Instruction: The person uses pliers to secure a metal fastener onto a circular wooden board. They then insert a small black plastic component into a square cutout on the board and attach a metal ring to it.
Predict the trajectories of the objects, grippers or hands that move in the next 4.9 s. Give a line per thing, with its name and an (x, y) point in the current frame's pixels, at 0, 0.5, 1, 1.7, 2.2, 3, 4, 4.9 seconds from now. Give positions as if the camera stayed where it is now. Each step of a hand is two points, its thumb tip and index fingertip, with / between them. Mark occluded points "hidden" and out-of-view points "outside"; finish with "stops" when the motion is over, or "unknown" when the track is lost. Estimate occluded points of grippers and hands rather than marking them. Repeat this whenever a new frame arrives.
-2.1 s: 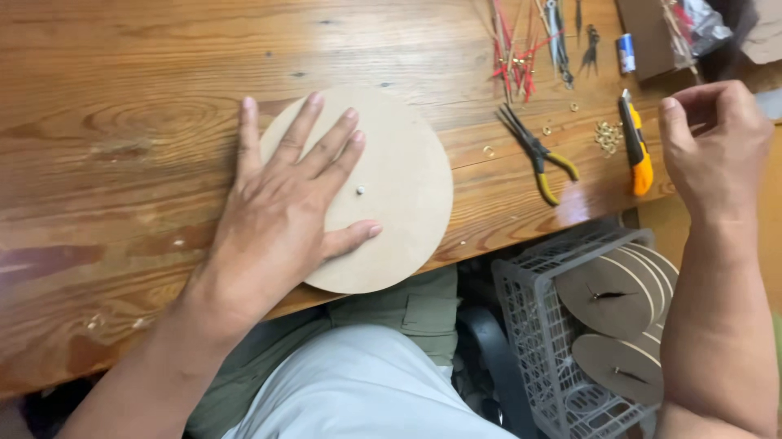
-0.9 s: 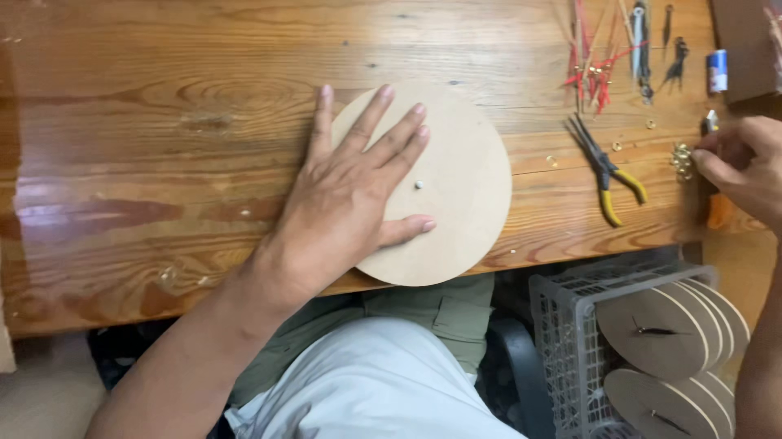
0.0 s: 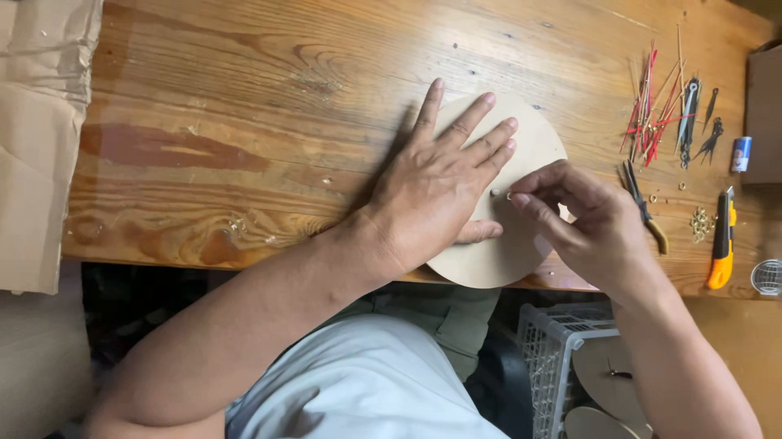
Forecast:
left hand: (499, 236)/(514, 144) (501, 234)/(514, 142) (497, 189)/(526, 133) (503, 228)/(524, 111) (492, 177)/(525, 111) (502, 225)/(522, 112) (501, 225)/(517, 107) (505, 209)/(521, 107)
right hand: (518, 201)/(517, 194) (518, 195)/(517, 185) (492, 207)/(492, 198) (492, 200)/(495, 196) (509, 212)/(502, 175) (494, 199)/(499, 194) (489, 193)/(498, 185) (483, 196)/(484, 182)

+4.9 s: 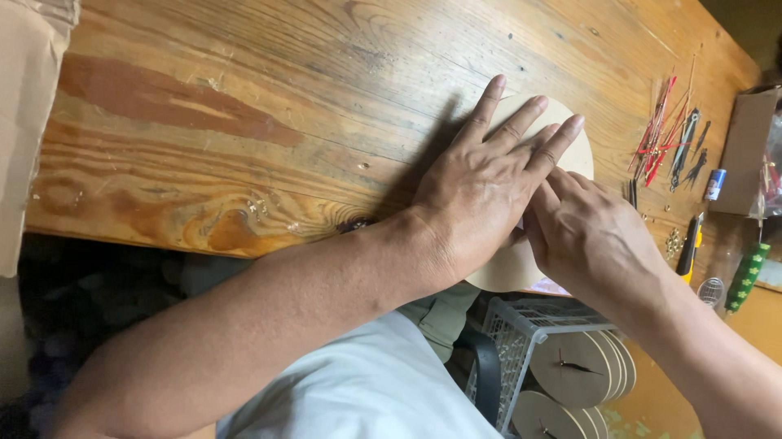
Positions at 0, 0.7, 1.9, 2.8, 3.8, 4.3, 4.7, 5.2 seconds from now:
yellow-handled pliers: (633, 195) (633, 195) (633, 195) (662, 235) (629, 283) (635, 254) (601, 228) (590, 218)
left hand: (537, 218)/(580, 118) (530, 232)/(577, 123) (526, 248)/(583, 128) (530, 242)/(596, 126) (521, 244)/(587, 128) stops
right hand: (523, 203)/(527, 189) (535, 220)/(547, 193) (692, 242)/(708, 251) (636, 245)/(663, 237) (623, 292)/(624, 294) (622, 266)/(637, 280) (587, 244)/(614, 247) (581, 230)/(596, 229)

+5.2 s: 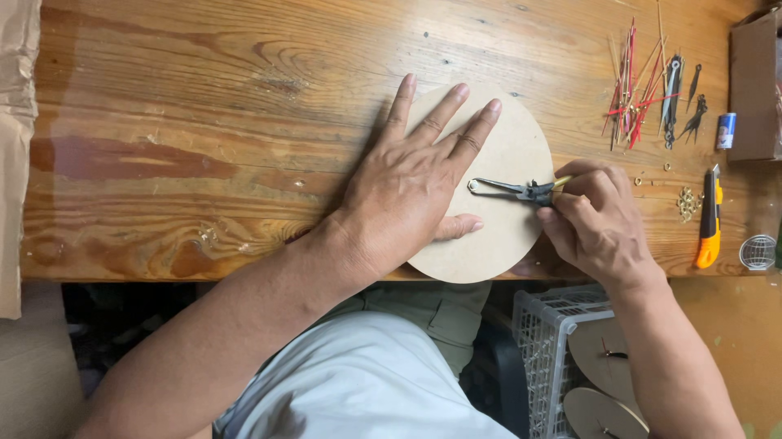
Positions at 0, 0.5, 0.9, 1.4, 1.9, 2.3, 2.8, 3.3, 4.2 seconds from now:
yellow-handled pliers: (536, 194) (536, 187) (534, 199) (531, 213) (531, 211) (530, 200) (529, 201) (524, 213) (524, 229)
left hand: (478, 231)/(497, 105) (479, 231)/(497, 105) (478, 232)/(496, 105) (478, 233)/(498, 103) (480, 232)/(500, 106) (480, 231)/(497, 105) (482, 232)/(498, 107) (481, 229)/(494, 106) (491, 221)/(492, 108)
right hand: (542, 207)/(558, 204) (540, 197)/(560, 198) (539, 207)/(563, 221) (533, 224)/(552, 239) (534, 222)/(549, 233) (535, 212)/(553, 218) (532, 208)/(555, 228) (527, 220)/(550, 244) (523, 236)/(537, 263)

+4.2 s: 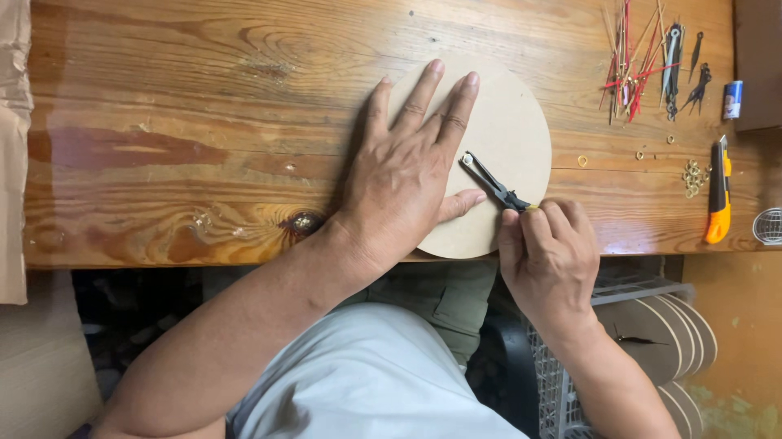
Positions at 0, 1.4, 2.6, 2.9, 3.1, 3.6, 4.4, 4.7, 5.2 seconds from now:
yellow-handled pliers: (510, 200) (529, 193) (690, 165) (683, 160) (686, 160) (690, 168) stops
left hand: (483, 199)/(473, 80) (482, 199)/(479, 86) (463, 163)/(459, 162) (465, 160)/(461, 161) (464, 159)/(462, 160) (436, 165)/(409, 75) (434, 169)/(406, 87) (432, 169)/(405, 88) (434, 170)/(413, 93)
right hand: (513, 210)/(529, 238) (539, 203)/(553, 221) (693, 177)/(699, 201) (680, 174)/(694, 197) (680, 170)/(697, 198) (480, 186)/(502, 141) (461, 171)/(472, 148) (467, 160)/(479, 154) (531, 144)/(524, 134)

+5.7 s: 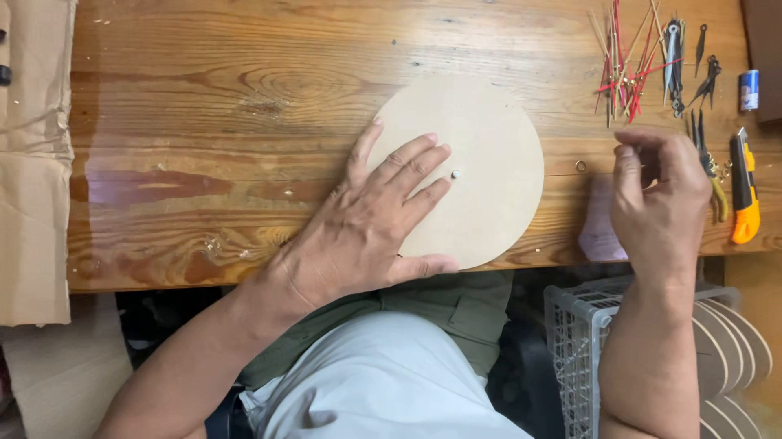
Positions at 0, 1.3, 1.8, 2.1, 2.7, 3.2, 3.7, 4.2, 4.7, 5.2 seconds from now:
round wooden board: (452, 172) (460, 172) (464, 163) (467, 158) (474, 126) (468, 118) (468, 94) (442, 55) (327, 58) (327, 116)
black plastic clock movement: hidden hidden hidden hidden hidden hidden hidden (468, 112) (538, 138) (509, 150)
left hand: (460, 266)/(443, 184) (460, 286)/(451, 178) (462, 268)/(449, 166) (460, 258)/(449, 160) (436, 206)/(435, 120) (423, 171)/(437, 113) (411, 162)/(430, 94) (389, 133)/(410, 58) (259, 130)/(283, 93) (263, 154)/(276, 117)
right hand: (633, 148)/(622, 140) (649, 149)/(646, 147) (555, 216)/(563, 212) (591, 178)/(520, 175) (443, 158)/(452, 154) (456, 130)/(458, 160) (441, 113)/(438, 140) (460, 124)/(465, 106) (529, 152)/(547, 152) (495, 176)/(514, 137)

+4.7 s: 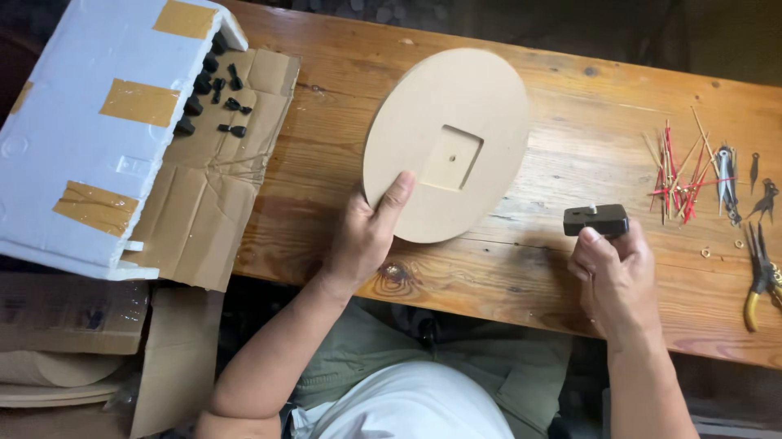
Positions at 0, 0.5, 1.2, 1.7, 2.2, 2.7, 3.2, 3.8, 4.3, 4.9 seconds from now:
round wooden board: (447, 146) (433, 184) (417, 195) stops
black plastic clock movement: (595, 221) (571, 229) (565, 238) (560, 243) (547, 256) (522, 234) (514, 222) (515, 235) (513, 236) (518, 244)
left hand: (406, 181)/(418, 163) (394, 198)/(403, 178) (390, 184)/(375, 166) (377, 197)/(351, 177) (527, 258)/(538, 247) (513, 238)/(514, 217) (509, 237)/(503, 203) (510, 252)/(511, 217) (513, 248)/(505, 212) (525, 263)/(516, 216)
right hand: (587, 230)/(603, 232) (557, 247)/(576, 219) (550, 259)/(569, 222) (544, 261)/(561, 227) (522, 283)/(559, 230) (593, 255)/(572, 235) (591, 248)/(594, 226) (549, 257)/(553, 249) (542, 252)/(546, 242) (539, 254)/(548, 244)

